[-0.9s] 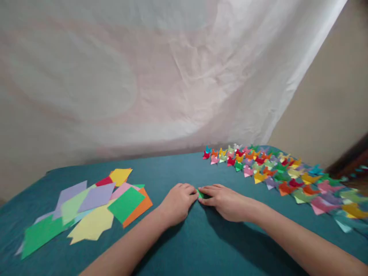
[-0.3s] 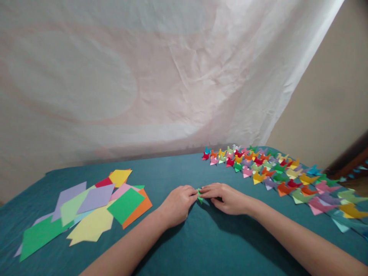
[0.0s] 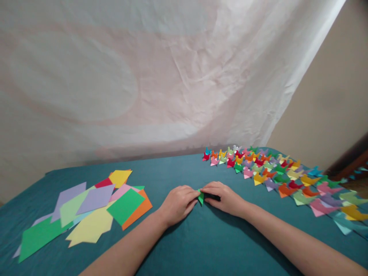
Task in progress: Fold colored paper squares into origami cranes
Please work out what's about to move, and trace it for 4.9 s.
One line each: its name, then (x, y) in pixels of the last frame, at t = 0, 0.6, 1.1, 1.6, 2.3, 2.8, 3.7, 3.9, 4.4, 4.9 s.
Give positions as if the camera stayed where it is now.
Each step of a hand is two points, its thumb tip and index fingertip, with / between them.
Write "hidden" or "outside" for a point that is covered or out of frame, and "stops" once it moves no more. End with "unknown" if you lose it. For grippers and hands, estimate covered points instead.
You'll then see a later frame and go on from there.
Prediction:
left hand: (197, 201)/(202, 196) (198, 200)/(201, 195) (198, 197)/(201, 194) (198, 197)/(200, 187) (201, 197)/(202, 196) (199, 201)/(202, 196) (197, 204)/(201, 197) (197, 204)/(201, 197) (197, 205)/(201, 198) (197, 206)/(201, 200)
right hand: (207, 199)/(199, 193) (204, 199)/(200, 198) (203, 193)/(201, 196) (203, 191)/(203, 194) (203, 191)/(203, 192) (203, 193)/(199, 190) (205, 196)/(197, 192) (206, 196)/(196, 190) (204, 195)/(196, 192) (202, 192)/(196, 187)

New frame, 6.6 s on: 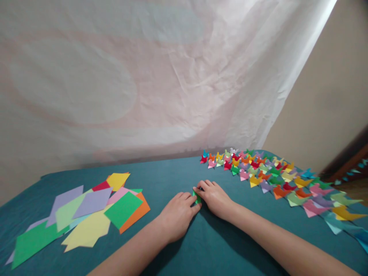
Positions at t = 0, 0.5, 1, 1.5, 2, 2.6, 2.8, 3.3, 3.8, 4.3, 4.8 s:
left hand: (194, 213)/(203, 208) (192, 217)/(202, 208) (187, 203)/(196, 200) (189, 204)/(196, 199) (189, 205)/(196, 198) (190, 207)/(199, 195) (191, 208)/(200, 194) (192, 209)/(202, 196) (195, 209)/(204, 197) (193, 208)/(202, 199) (194, 209)/(202, 200)
right hand: (200, 195)/(193, 189) (208, 200)/(194, 194) (208, 204)/(195, 196) (209, 205)/(195, 196) (207, 205)/(195, 199) (207, 205)/(195, 199) (207, 205)/(196, 201) (209, 205)/(196, 200) (210, 202)/(199, 202) (209, 200)/(197, 196) (207, 201)/(194, 194)

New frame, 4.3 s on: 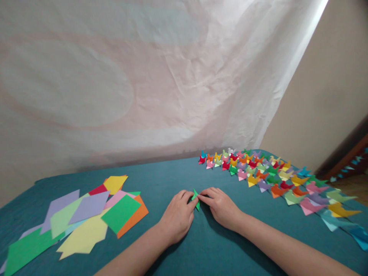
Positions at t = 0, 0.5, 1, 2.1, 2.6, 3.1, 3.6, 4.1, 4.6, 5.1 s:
left hand: (192, 210)/(201, 200) (193, 211)/(200, 202) (193, 213)/(200, 204) (191, 207)/(194, 201) (192, 206)/(197, 198) (196, 208)/(203, 200) (197, 206)/(201, 201) (198, 207)/(199, 202) (194, 200)/(196, 202) (193, 197)/(194, 202)
right hand: (208, 202)/(195, 198) (206, 202)/(193, 196) (200, 197)/(193, 193) (209, 205)/(197, 202) (209, 206)/(197, 201) (210, 205)/(198, 199) (208, 206)/(196, 200) (209, 206)/(197, 201) (212, 206)/(198, 201) (208, 207)/(194, 205)

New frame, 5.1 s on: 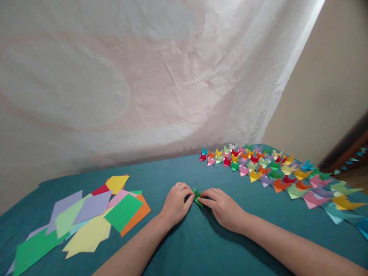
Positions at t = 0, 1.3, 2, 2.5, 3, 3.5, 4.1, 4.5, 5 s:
left hand: (194, 195)/(196, 199) (192, 194)/(192, 194) (192, 194)/(195, 193) (193, 194)/(195, 193) (194, 201)/(200, 195) stops
right hand: (210, 204)/(196, 202) (209, 204)/(195, 199) (211, 204)/(195, 198) (210, 205)/(194, 197) stops

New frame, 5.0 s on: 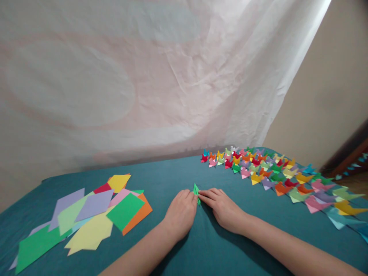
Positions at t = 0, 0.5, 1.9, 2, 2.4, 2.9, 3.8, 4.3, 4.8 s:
left hand: (194, 203)/(198, 200) (191, 201)/(195, 203) (192, 198)/(200, 192) (192, 198)/(199, 191) (190, 194)/(198, 187) (191, 188)/(197, 184) (193, 205)/(199, 196) stops

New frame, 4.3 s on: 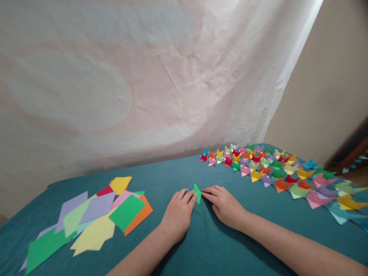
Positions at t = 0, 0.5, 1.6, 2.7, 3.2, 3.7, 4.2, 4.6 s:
left hand: (191, 206)/(199, 196) (191, 205)/(199, 196) (191, 205)/(199, 197) (192, 205)/(198, 198) (194, 209)/(200, 202) (190, 213)/(200, 205) (190, 203)/(199, 196) (190, 202)/(199, 196)
right hand: (215, 202)/(201, 196) (212, 201)/(200, 196) (211, 198)/(200, 196) (206, 202)/(193, 197) (207, 203)/(194, 195) (206, 204)/(192, 196) stops

